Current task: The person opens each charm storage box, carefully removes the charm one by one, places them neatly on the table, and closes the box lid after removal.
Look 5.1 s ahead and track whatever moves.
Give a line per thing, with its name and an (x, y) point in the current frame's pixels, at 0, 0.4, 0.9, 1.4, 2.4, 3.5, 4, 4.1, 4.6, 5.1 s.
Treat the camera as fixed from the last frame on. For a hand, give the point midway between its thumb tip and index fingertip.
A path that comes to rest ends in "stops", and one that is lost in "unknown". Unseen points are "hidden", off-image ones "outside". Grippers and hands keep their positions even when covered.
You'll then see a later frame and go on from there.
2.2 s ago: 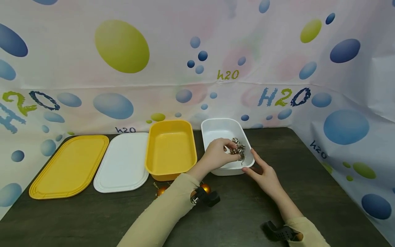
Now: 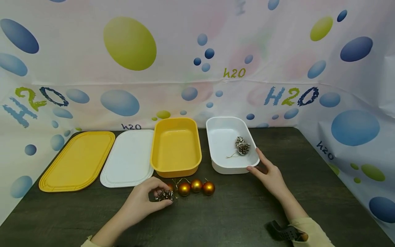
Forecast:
left hand: (171, 198) (170, 200) (170, 201) (170, 203) (185, 170) (244, 147) (244, 147) (244, 147) (246, 147) (245, 150)

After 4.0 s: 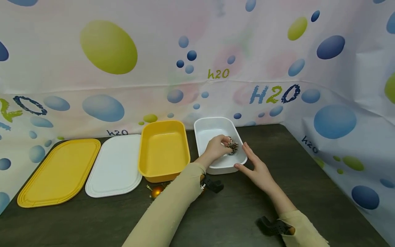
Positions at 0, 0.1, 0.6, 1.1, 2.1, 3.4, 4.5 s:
white-tipped pine cone: (232, 148) (232, 147) (232, 147) (232, 148) (235, 140) (207, 171) (177, 194)
left hand: (232, 146) (232, 146) (233, 147) (233, 149) (237, 142) (208, 172) (179, 195)

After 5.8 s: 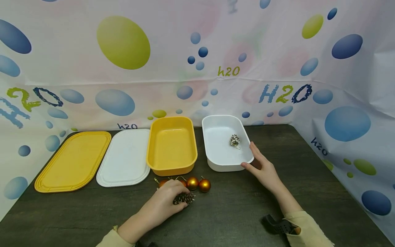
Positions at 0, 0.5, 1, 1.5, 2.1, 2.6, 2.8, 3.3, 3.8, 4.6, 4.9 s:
white-tipped pine cone: (185, 198) (185, 197) (194, 209) stops
white-tipped pine cone: (235, 141) (235, 141) (235, 141) (235, 141) (235, 141) (235, 141) (235, 141) (235, 142) (235, 138) (238, 147) (239, 149)
left hand: (188, 201) (188, 200) (188, 188) (193, 174) (223, 145) (232, 137) (236, 136) (237, 132) (237, 138) (237, 147) (237, 146)

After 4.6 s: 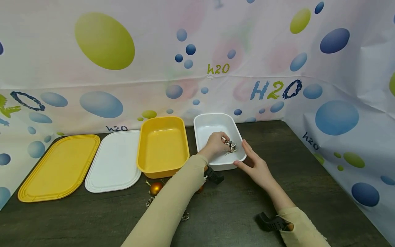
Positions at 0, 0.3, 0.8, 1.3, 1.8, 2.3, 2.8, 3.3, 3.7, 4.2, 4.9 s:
white-tipped pine cone: (230, 145) (231, 147) (232, 148) (232, 146) (234, 141) (230, 143) (217, 159) (198, 188) (196, 198) (195, 199) (199, 200)
left hand: (229, 145) (229, 145) (231, 146) (232, 144) (234, 138) (229, 141) (214, 159) (196, 188) (194, 201) (194, 202) (196, 204)

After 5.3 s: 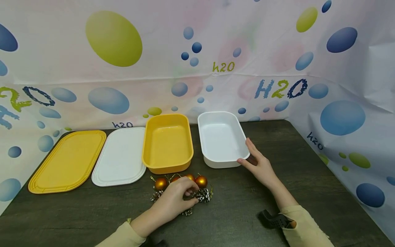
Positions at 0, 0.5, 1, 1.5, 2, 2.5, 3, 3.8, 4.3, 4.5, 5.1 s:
yellow box lid: (68, 161) (68, 161) (68, 161) (68, 161) (68, 161) (68, 161) (66, 161) (64, 157) (72, 152) (72, 149) (82, 152)
left hand: (198, 198) (179, 194) (147, 185) (118, 180) (91, 178) (81, 178) (83, 180) (77, 177) (71, 174) (67, 170) (60, 159)
right hand: (243, 150) (242, 150) (241, 150) (224, 148) (194, 156) (187, 156) stops

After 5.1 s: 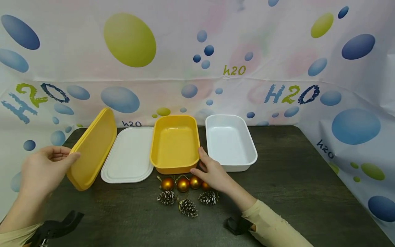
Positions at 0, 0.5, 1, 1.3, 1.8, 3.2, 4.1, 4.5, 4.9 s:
yellow box lid: (94, 149) (101, 137) (123, 129) (138, 128) (161, 129) (176, 136) (174, 140) stops
left hand: (73, 154) (75, 150) (86, 149) (99, 151) (122, 152) (150, 152) stops

